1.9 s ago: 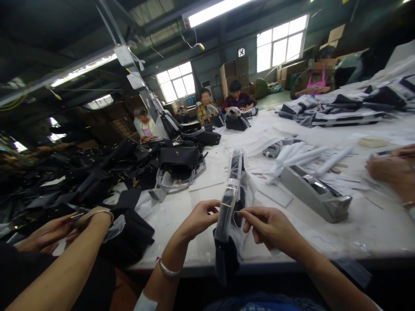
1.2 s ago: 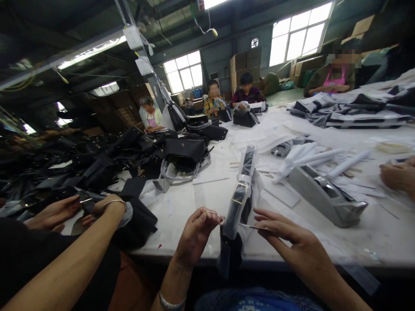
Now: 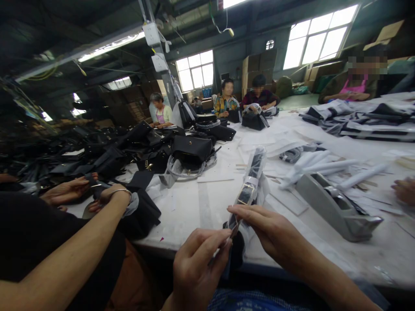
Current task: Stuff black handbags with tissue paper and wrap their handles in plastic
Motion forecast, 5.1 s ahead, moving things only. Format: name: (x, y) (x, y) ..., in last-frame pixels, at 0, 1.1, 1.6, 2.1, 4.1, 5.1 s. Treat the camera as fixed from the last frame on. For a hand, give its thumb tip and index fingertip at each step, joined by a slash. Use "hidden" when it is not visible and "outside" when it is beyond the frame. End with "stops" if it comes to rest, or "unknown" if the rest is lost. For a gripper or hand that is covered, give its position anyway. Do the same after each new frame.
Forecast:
black handbag with wrapped strap and gold buckle: (241, 220) (250, 220) (245, 207) outside hidden hidden
black handbag with plastic-wrapped handle and gold clasp: (192, 152) (192, 152) (192, 152) (192, 152) (197, 153) (245, 177)
left hand: (224, 242)/(233, 235) (240, 240)/(225, 210) unknown
right hand: (254, 220)/(229, 208) (276, 215)/(267, 209) (253, 228)/(243, 229) outside/(358, 84) (214, 207)/(210, 211) unknown

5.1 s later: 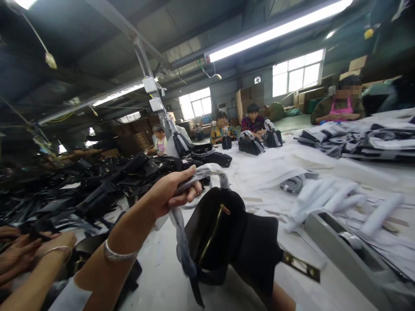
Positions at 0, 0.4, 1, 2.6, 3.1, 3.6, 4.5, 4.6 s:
black handbag with plastic-wrapped handle and gold clasp: (227, 238) (225, 293) (228, 276) (230, 255) stops
small clear plastic sleeve: hidden hidden hidden (139, 233) (141, 232) (150, 261) outside outside
left hand: (196, 166)/(200, 186) (190, 177)/(200, 197) (198, 287)/(215, 267) (157, 239)/(154, 236) (163, 235)/(160, 231) (169, 248)/(168, 248) outside outside

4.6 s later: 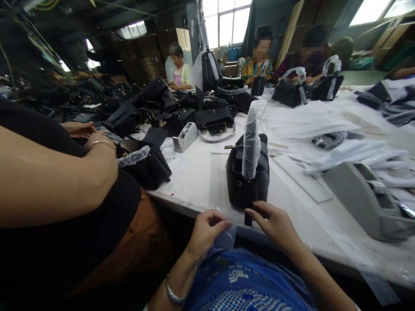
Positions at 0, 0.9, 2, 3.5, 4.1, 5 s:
black handbag with plastic-wrapped handle and gold clasp: (248, 175) (251, 173) (251, 175) (246, 167) stops
small clear plastic sleeve: (226, 238) (231, 234) (230, 239) (243, 204) (242, 205) (241, 216)
left hand: (233, 222)/(226, 224) (231, 234)/(227, 231) (231, 220)/(234, 219) (240, 191)/(240, 192) (243, 196)/(249, 193) (247, 194)/(248, 201)
right hand: (247, 210)/(249, 210) (243, 206)/(246, 220) (244, 205)/(248, 219) (245, 186)/(243, 195) (249, 184)/(248, 200) (243, 187)/(243, 199)

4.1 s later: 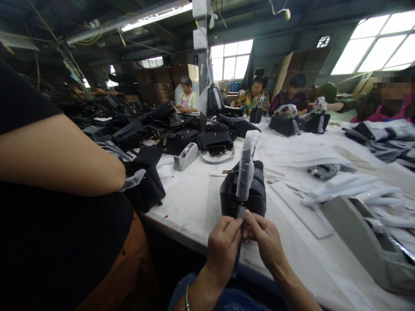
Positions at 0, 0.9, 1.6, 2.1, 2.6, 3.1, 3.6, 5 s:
black handbag with plastic-wrapped handle and gold clasp: (243, 192) (244, 192) (246, 198) (244, 199) stops
small clear plastic sleeve: (239, 235) (237, 249) (230, 229) (229, 230) (231, 231) (233, 234) (229, 245) (233, 235)
piece of clear tape: hidden hidden hidden hidden outside (276, 251) (237, 233) hidden
left hand: (239, 226)/(246, 223) (244, 223)/(245, 231) (233, 238)/(232, 228) (237, 236)/(229, 236) (238, 238)/(230, 238) (238, 236)/(237, 239) (238, 242)/(242, 239) (237, 237)/(238, 246)
right hand: (246, 212)/(244, 230) (240, 215)/(240, 228) (410, 244)/(410, 231) outside outside (279, 245)/(275, 253) (235, 226)/(245, 244) (290, 239)/(251, 226)

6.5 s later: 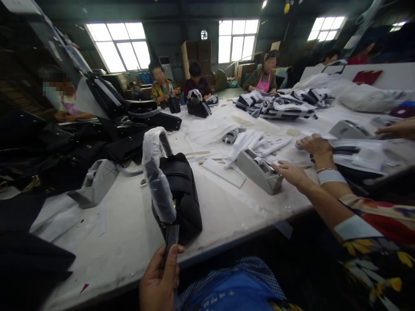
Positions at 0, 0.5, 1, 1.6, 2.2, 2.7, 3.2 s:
small clear plastic sleeve: (171, 244) (171, 244) (171, 245) (169, 255) (177, 264) (179, 255) (181, 247)
piece of clear tape: hidden (283, 175) (260, 205) (171, 242) (179, 246) hidden hidden
left hand: (178, 247)/(179, 247) (177, 247)/(178, 247) (178, 246)/(179, 247) (175, 247)/(181, 241) (175, 251)/(184, 258) unknown
right hand: (272, 165)/(273, 172) (287, 172)/(286, 174) (262, 199)/(261, 201) (168, 238)/(182, 248) (180, 242)/(182, 248) unknown

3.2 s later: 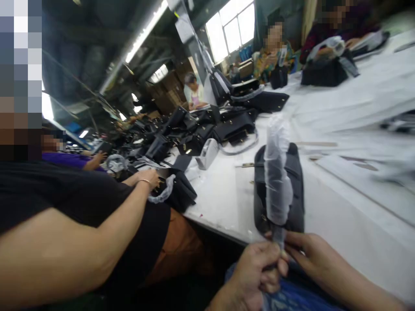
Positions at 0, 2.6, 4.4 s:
left hand: (281, 246)/(285, 258) (258, 234)/(253, 216) unknown
right hand: (280, 251)/(274, 252) (289, 240)/(287, 226) unknown

